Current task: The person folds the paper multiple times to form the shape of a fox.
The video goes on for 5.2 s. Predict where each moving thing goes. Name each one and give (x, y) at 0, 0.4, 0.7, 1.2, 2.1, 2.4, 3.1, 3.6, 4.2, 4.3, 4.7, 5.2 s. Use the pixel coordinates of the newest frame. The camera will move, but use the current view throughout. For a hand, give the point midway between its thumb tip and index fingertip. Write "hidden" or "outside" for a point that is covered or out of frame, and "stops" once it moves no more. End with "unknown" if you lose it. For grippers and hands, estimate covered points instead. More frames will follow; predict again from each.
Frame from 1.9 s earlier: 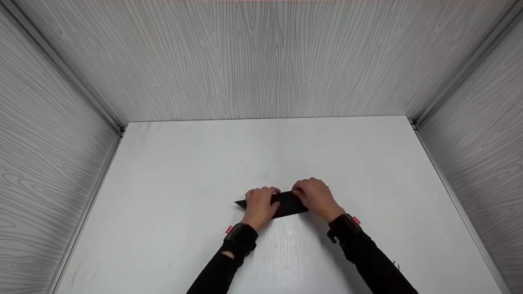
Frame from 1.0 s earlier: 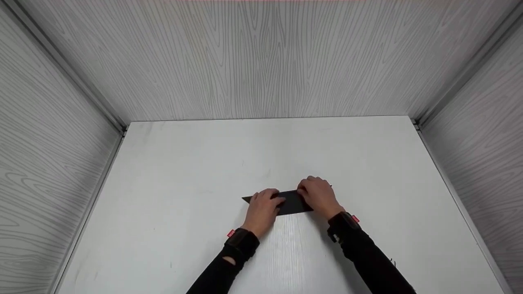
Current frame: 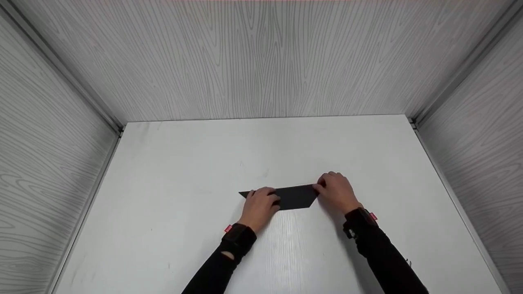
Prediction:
right hand: (313, 183) (314, 182) (313, 184) (307, 190) (298, 206) (295, 210) (291, 211) (290, 213) (289, 224) (288, 225) (289, 219) (288, 220)

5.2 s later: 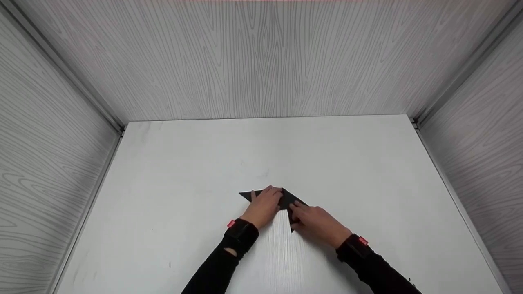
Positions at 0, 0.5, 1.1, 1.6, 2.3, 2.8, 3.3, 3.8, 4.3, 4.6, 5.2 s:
right hand: (289, 220) (288, 217) (288, 216) (289, 218) (288, 215) (293, 192) (289, 187) (290, 190) (296, 195) (305, 200) (309, 203)

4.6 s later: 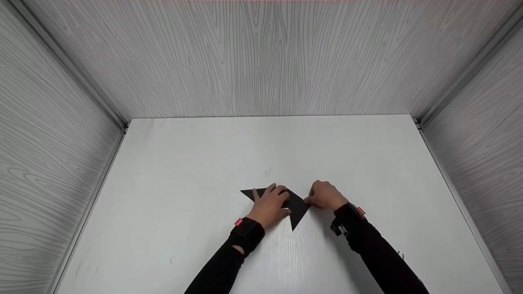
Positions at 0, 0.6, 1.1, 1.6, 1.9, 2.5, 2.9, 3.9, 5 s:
right hand: (306, 199) (310, 202) (303, 195) (294, 188) (288, 184) (286, 183) (288, 186) (310, 202) (291, 192)

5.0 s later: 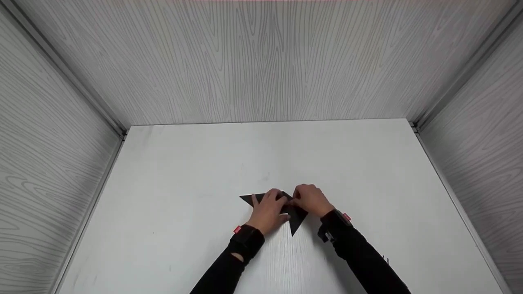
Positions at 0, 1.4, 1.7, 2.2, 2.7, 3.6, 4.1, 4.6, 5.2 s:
left hand: (285, 205) (254, 197) (253, 197) (250, 194) (252, 193) (263, 194) (268, 204) (272, 209) (275, 214)
right hand: (290, 197) (290, 198) (290, 198) (290, 198) (285, 196) (280, 196) stops

